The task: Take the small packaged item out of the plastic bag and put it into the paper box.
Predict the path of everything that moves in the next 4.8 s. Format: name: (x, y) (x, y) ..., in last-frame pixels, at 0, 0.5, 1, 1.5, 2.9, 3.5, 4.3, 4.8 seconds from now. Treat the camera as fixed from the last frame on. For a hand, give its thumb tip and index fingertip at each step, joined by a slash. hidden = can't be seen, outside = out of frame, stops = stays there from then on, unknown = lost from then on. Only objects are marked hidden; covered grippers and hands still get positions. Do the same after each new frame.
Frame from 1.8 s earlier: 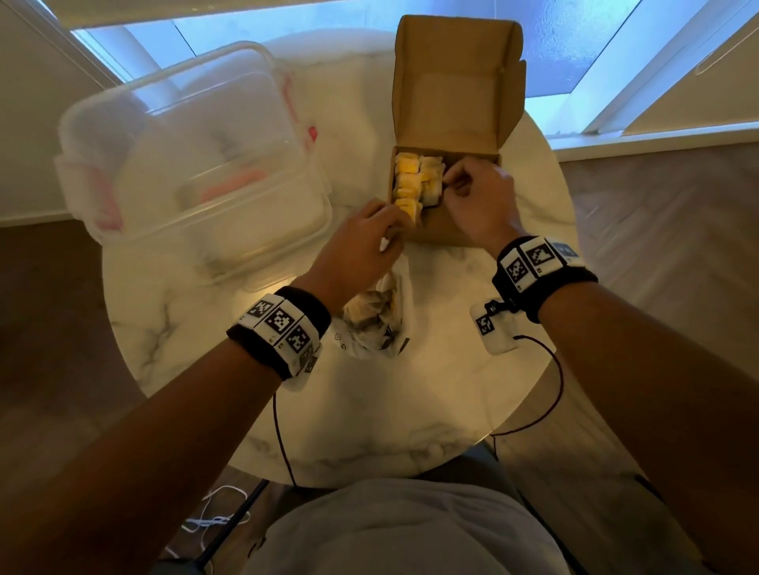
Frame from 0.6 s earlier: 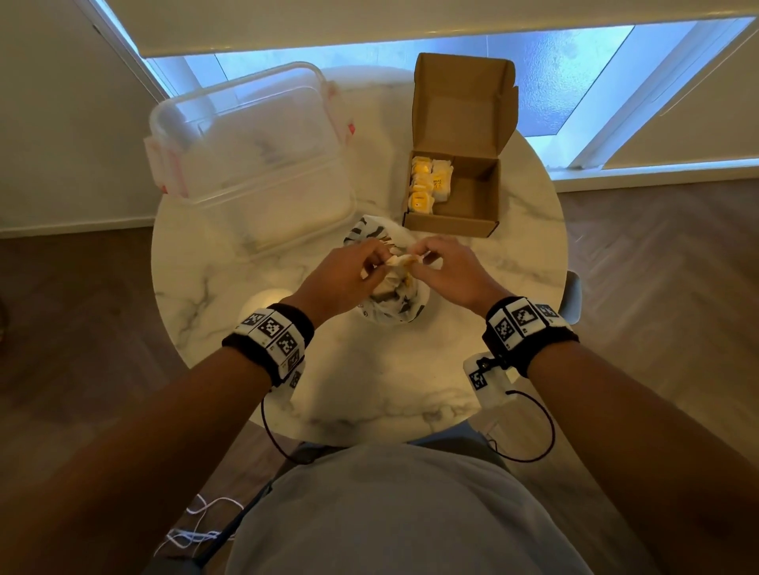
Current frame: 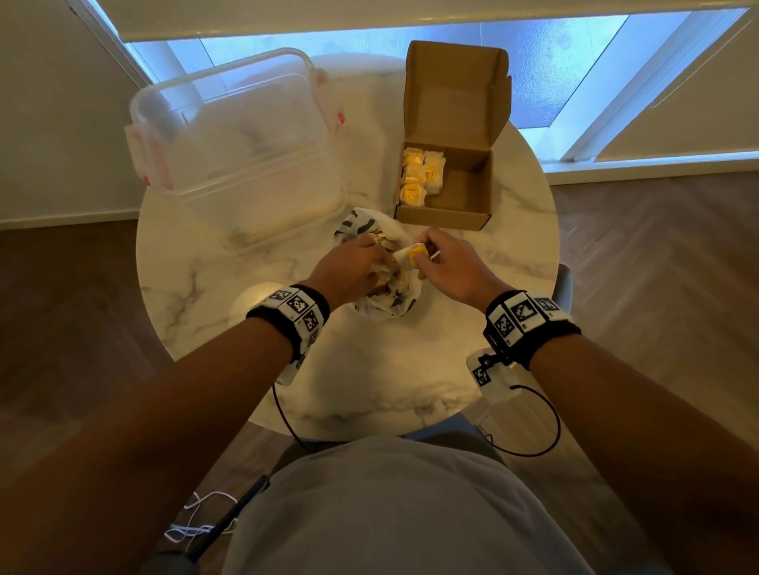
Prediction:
tea bag with yellow tag: (410, 254) (420, 250) (408, 254) (406, 253) (406, 241) (442, 178) (432, 181) (433, 190)
tea bag with yellow tag: hidden (388, 258) (376, 266) (366, 259) hidden hidden hidden hidden
left hand: (378, 277)/(389, 264) (376, 255)/(379, 253) (370, 267)/(372, 258) (362, 269)/(357, 258) (400, 244)/(397, 222) (415, 208)/(415, 199) (411, 211)/(417, 205) (400, 208)/(404, 201)
right hand: (415, 253)/(416, 255) (419, 249)/(418, 250) (410, 254)/(410, 259) (406, 252)/(406, 256) (408, 250)/(410, 246) (448, 181)/(452, 181) (432, 194)/(439, 190) (439, 184)/(439, 182)

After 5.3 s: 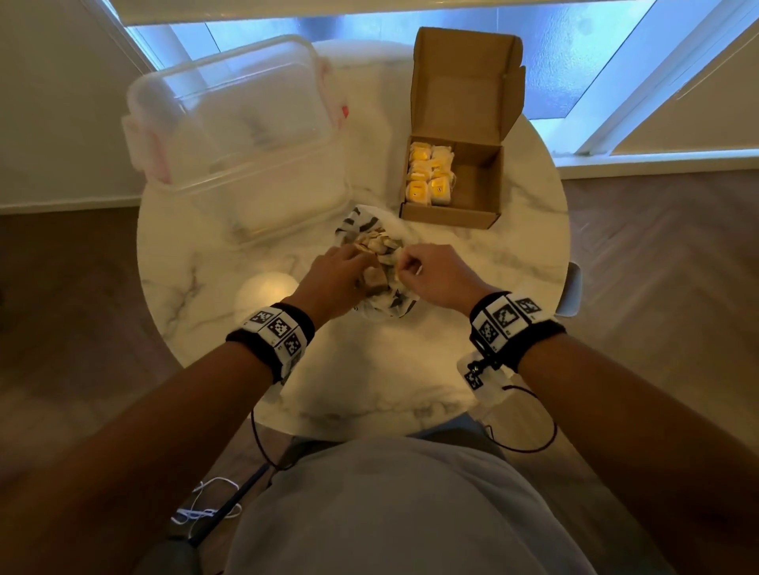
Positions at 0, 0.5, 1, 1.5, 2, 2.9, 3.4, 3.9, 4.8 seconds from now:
tea bag with yellow tag: hidden hidden (405, 272) (432, 272) (420, 259) (410, 247) (453, 209) (443, 190) (439, 189)
left hand: (377, 293)/(375, 269) (372, 276)/(376, 269) (383, 263)/(389, 253) (396, 271)/(399, 264) (389, 267)/(384, 266) (400, 265)/(402, 262) (414, 234)/(414, 232) (424, 204)/(425, 198) (426, 204)/(426, 200)
right hand: (403, 272)/(399, 274) (393, 291)/(398, 279) (403, 272)/(413, 289) (425, 277)/(432, 268) (419, 259)/(416, 260) (411, 248)/(408, 241) (453, 209)/(454, 200) (444, 195)/(446, 190) (444, 199)/(456, 190)

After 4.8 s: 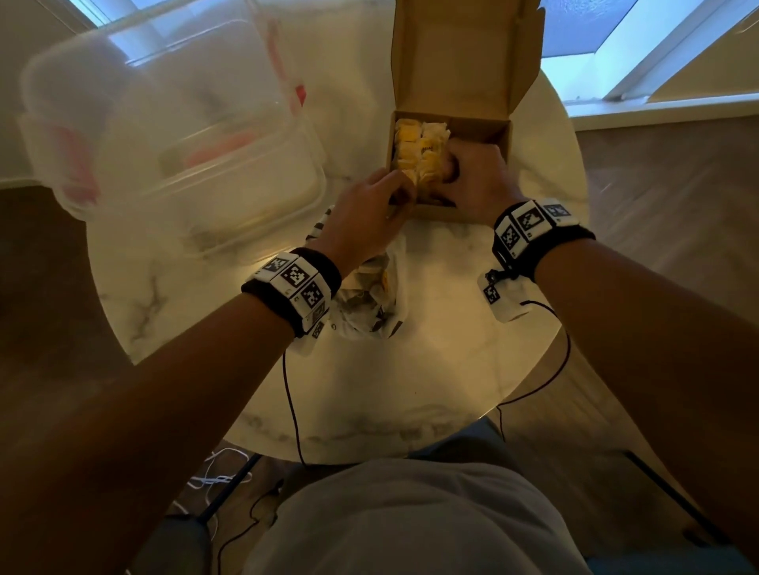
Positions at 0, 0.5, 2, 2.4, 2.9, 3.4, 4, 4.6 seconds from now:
tea bag with yellow tag: hidden hidden (357, 273) (348, 284) (365, 288) (376, 265) (414, 250) (382, 259)
left hand: (411, 204)/(412, 197) (413, 207)/(412, 198) (344, 274)/(343, 267) (331, 279)/(335, 275) (355, 293)/(362, 284) (363, 274)/(362, 265) (373, 264)/(368, 253) (342, 266)/(357, 255)
right hand: (436, 190)/(450, 179) (435, 198)/(441, 188) (375, 296)/(376, 278) (363, 280)/(369, 278) (377, 280)/(361, 276) (377, 270)/(381, 267) (412, 252)/(417, 253) (382, 264)/(386, 267)

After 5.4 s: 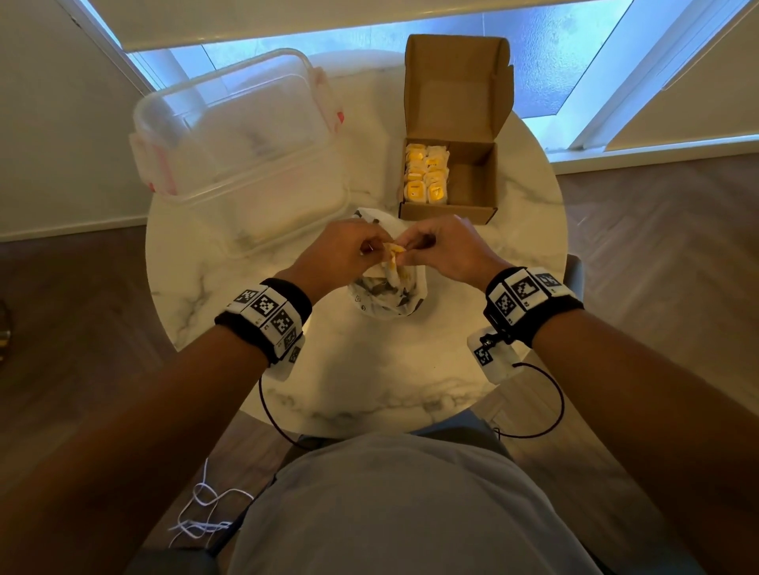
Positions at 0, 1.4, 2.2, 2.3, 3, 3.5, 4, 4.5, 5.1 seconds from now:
tea bag with yellow tag: (395, 253) (397, 235) (445, 178) (443, 190) (439, 197) stops
tea bag with yellow tag: hidden hidden hidden hidden hidden hidden hidden (377, 265) (390, 258)
left hand: (385, 254)/(390, 240) (389, 232)/(388, 212) (416, 196)/(418, 190) (420, 205)/(419, 198) (426, 206)/(420, 201) (399, 216)/(401, 207) (365, 277)/(372, 258) (371, 266)/(371, 245) (378, 259)/(377, 240)
right hand: (398, 262)/(396, 249) (407, 236)/(402, 239) (452, 182)/(453, 186) (452, 194)/(457, 203) (440, 202)/(445, 199) (443, 185)/(440, 177) (400, 275)/(395, 275) (387, 272)/(387, 250) (401, 261)/(405, 264)

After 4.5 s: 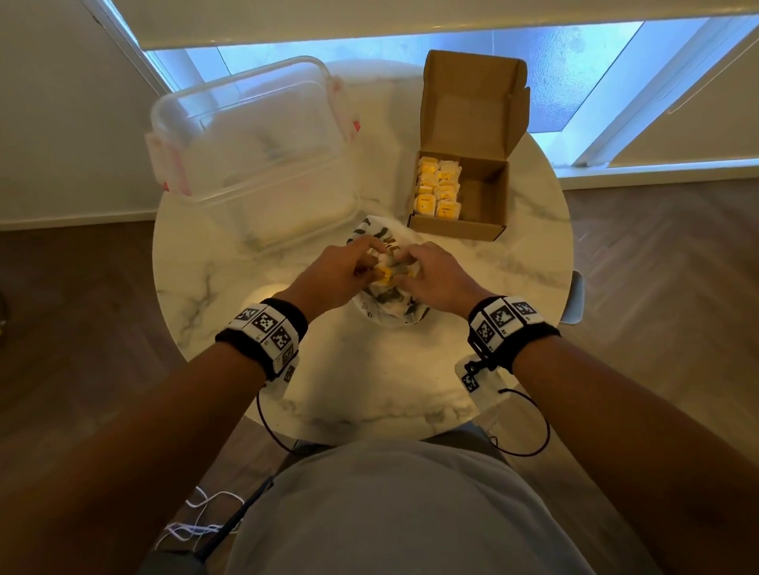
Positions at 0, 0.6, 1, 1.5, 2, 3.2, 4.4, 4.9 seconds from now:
tea bag with yellow tag: (385, 273) (399, 266) (412, 267) (412, 263) (410, 252) (476, 197) (468, 169) (467, 173)
left hand: (380, 274)/(381, 252) (387, 266)/(387, 247) (384, 287)/(385, 263) (386, 294)/(385, 283) (393, 280)/(396, 274) (447, 223)/(447, 216) (442, 236)/(447, 216) (442, 235)/(446, 216)
right hand: (395, 280)/(396, 258) (410, 270)/(414, 273) (423, 270)/(429, 275) (423, 266)/(427, 270) (418, 258)/(419, 258) (477, 201)/(479, 200) (472, 169)/(485, 172) (472, 188)/(470, 182)

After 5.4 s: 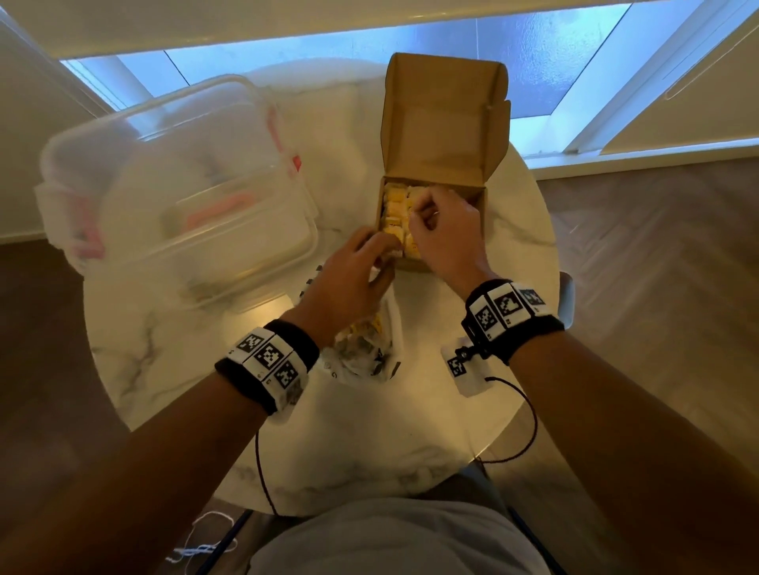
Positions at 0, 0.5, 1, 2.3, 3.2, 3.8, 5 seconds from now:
tea bag with yellow tag: hidden hidden hidden (389, 334) (372, 338) (383, 322) (397, 292)
tea bag with yellow tag: hidden hidden hidden hidden hidden (361, 345) (392, 297)
left hand: (393, 265)/(399, 250) (350, 349)/(354, 335) (369, 334)/(371, 323) (353, 319)/(348, 312) (368, 338)/(355, 319) (356, 348)/(359, 339) (388, 297)/(386, 287)
right hand: (417, 215)/(415, 213) (378, 342)/(372, 339) (395, 358)/(386, 354) (392, 341)/(398, 344) (371, 347)/(370, 351) (382, 331)/(390, 334) (399, 299)/(400, 295)

